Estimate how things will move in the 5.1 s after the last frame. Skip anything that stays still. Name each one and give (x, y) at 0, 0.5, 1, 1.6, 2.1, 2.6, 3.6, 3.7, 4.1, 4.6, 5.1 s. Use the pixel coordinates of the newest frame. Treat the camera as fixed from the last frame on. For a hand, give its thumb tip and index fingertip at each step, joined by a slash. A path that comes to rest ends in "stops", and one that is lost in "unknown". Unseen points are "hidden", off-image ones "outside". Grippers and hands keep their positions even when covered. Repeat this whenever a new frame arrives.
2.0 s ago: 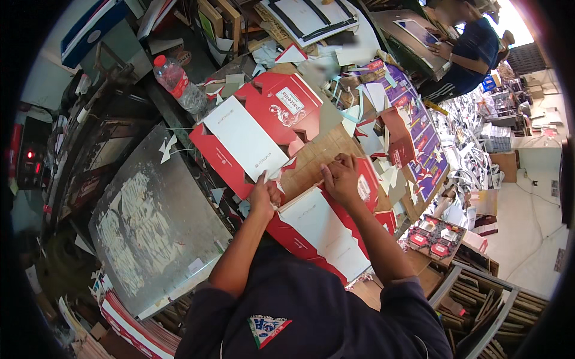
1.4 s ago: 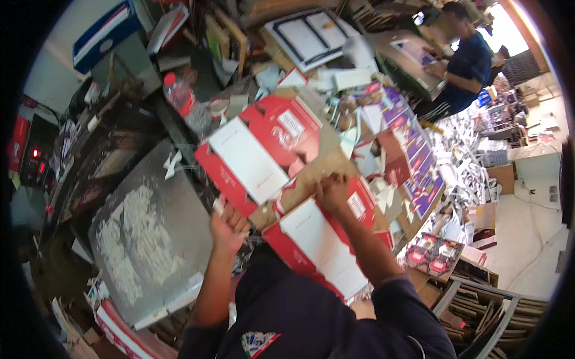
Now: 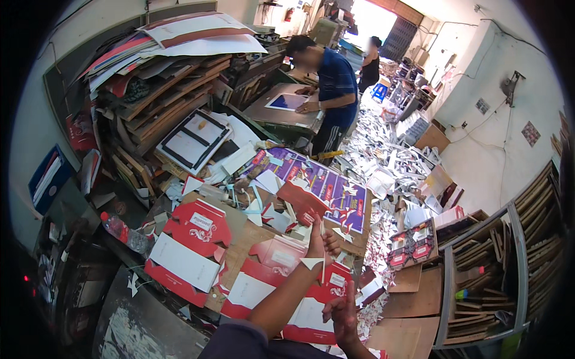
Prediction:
small pointed cardboard scraps: (316, 251) (368, 281) hidden hidden hidden hidden hidden hidden hidden hidden hidden
left hand: (314, 215)/(321, 240) (383, 244)/(381, 257) (269, 357)/outside (267, 347)/(260, 352) (239, 330)/(224, 326) (237, 326)/(229, 323) (253, 316)/(261, 297) (252, 316)/(262, 296) (251, 337)/(256, 333) (216, 335)/(212, 336) (219, 324)/(214, 324)
right hand: (351, 321)/(353, 281) (339, 340)/(316, 343) outside outside (279, 347)/(276, 342) (263, 351)/(260, 337) (303, 351)/(294, 308) (300, 351)/(293, 309) (266, 354)/(260, 353) (260, 335)/(258, 334) (256, 336)/(256, 334)

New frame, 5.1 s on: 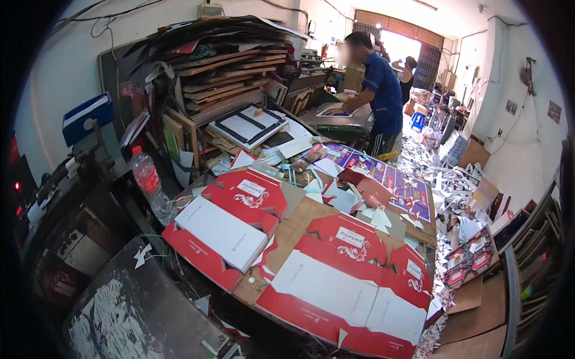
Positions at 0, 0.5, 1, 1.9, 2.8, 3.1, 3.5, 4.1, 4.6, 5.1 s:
stack of red and white box blanks: (398, 303) (398, 303) (398, 303) (398, 303) (399, 304) (399, 307) (399, 305) (405, 305) (419, 303) (469, 269)
stack of red and white box blanks: (328, 276) (328, 276) (328, 276) (328, 276) (328, 276) (327, 277) (329, 283) (334, 294) (338, 291) (345, 233)
left hand: (244, 341)/(237, 341) (247, 358)/(242, 357) (303, 338)/(298, 323) outside (292, 316)/(265, 300) (286, 300)/(258, 285) (284, 305)/(263, 295) (297, 309)/(272, 309) (316, 313)/(292, 302) (308, 320)/(290, 306)
right hand: (295, 356)/(294, 355) (379, 311)/(332, 288) (424, 297)/(379, 249) (389, 283)/(382, 280) (425, 290)/(429, 286) (424, 307)/(427, 303) (423, 304)/(423, 302) (429, 301)/(425, 309) (446, 298)/(447, 294) (479, 303)/(486, 292)

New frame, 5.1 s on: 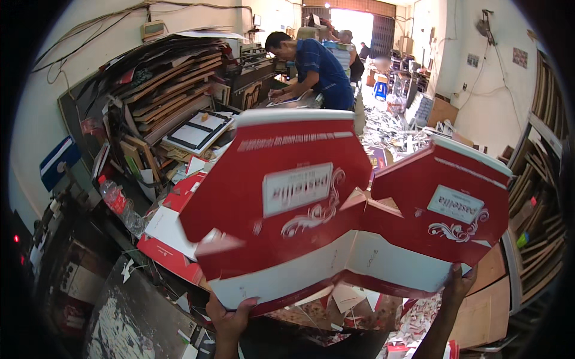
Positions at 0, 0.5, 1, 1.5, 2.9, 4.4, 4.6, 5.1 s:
stack of red and white box blanks: (431, 229) (422, 242) (373, 281) (373, 280) (366, 281) (388, 278) (406, 272) (471, 304)
stack of red and white box blanks: (279, 211) (283, 234) (281, 271) (284, 271) (284, 275) (290, 275) (285, 276) (285, 275)
left hand: (258, 298)/(241, 286) (261, 285)/(243, 274) (247, 260)/(228, 262) (307, 247)/(301, 239) (340, 245)/(331, 245) (344, 236)/(336, 245) (337, 230)/(331, 237) (333, 231)/(326, 239)
right hand: (454, 263)/(462, 250) (434, 273)/(447, 266) (403, 271)/(399, 274) (403, 268)/(399, 272) (338, 243)/(342, 249) (409, 226)/(400, 241) (440, 235)/(418, 249) (525, 269)/(502, 267)

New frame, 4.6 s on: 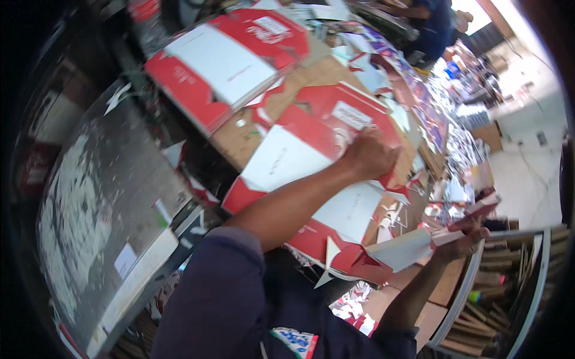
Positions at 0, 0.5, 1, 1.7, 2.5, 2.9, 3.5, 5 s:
stack of red and white box blanks: (427, 242) (439, 311) (451, 312) (491, 341) (499, 191) (415, 139) (432, 141) (434, 200)
stack of red and white box blanks: (314, 171) (309, 168) (309, 160) (312, 158) (326, 206) stops
left hand: (397, 156)/(384, 158) (391, 154)/(375, 156) (382, 155)/(370, 153) (383, 161)/(371, 155) (409, 216)/(413, 174) (343, 192)/(328, 153) (350, 178)/(335, 156) (419, 152)/(401, 113)
right hand: (485, 237)/(455, 232) (490, 323)/(481, 305) (492, 350)/(492, 330) unknown

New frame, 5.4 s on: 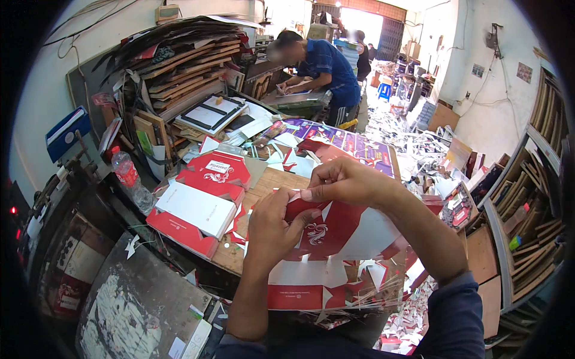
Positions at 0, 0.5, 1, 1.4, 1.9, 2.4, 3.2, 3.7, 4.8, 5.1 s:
stack of red and white box blanks: (346, 229) (347, 227) (350, 224) (355, 234) (354, 243) (358, 232) (361, 231) (352, 233) (356, 236) (351, 227)
bunch of red and white cardboard offcuts: hidden hidden hidden (343, 198) (344, 192) (365, 180) (462, 181) hidden hidden hidden
left hand: (316, 213)/(297, 199) (321, 215)/(298, 208) (321, 210)/(296, 204) (315, 209)/(294, 202) (316, 205)/(296, 202) (316, 207)/(298, 202) (313, 210)/(292, 206) (311, 211)/(293, 206) (367, 214)/(351, 204) (360, 202)/(348, 193)
right hand: (305, 196)/(312, 201) (315, 169)/(324, 176) (443, 121)/(432, 115) (326, 214)/(330, 195) (327, 227)/(330, 214) (387, 147)/(377, 149) (475, 134)/(463, 126) (372, 228)/(377, 193) (366, 229)/(368, 204) (382, 211)/(382, 196)

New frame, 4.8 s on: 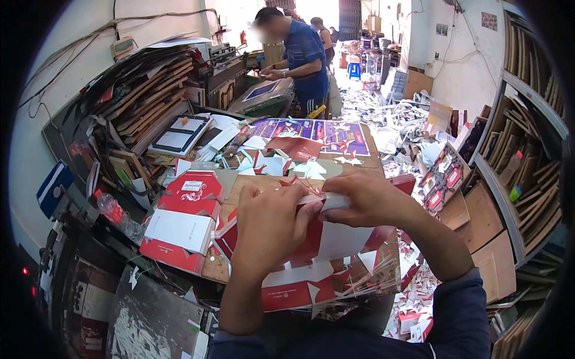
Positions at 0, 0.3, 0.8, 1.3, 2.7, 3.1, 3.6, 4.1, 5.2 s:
stack of red and white box blanks: (316, 229) (305, 222) (297, 217) (311, 212) (310, 230) (310, 230) (319, 244) (295, 245) (283, 213)
thin cardboard trim strips: hidden hidden hidden hidden (269, 191) (269, 192) (281, 212) (267, 213) (292, 223)
left hand: (320, 205)/(302, 198) (306, 195)/(294, 189) (299, 206)/(280, 187) (294, 206)/(270, 194) (291, 234)/(268, 218) (287, 230)/(264, 217) (288, 246)/(265, 235) (282, 242)/(258, 231) (305, 190)/(276, 182)
right hand: (326, 220)/(326, 193) (335, 199)/(335, 183) (318, 193)/(318, 177) outside (324, 219)/(324, 226) (317, 212)/(324, 212) (321, 237)/(319, 237) (314, 234)/(318, 225) (305, 267)/(304, 261)

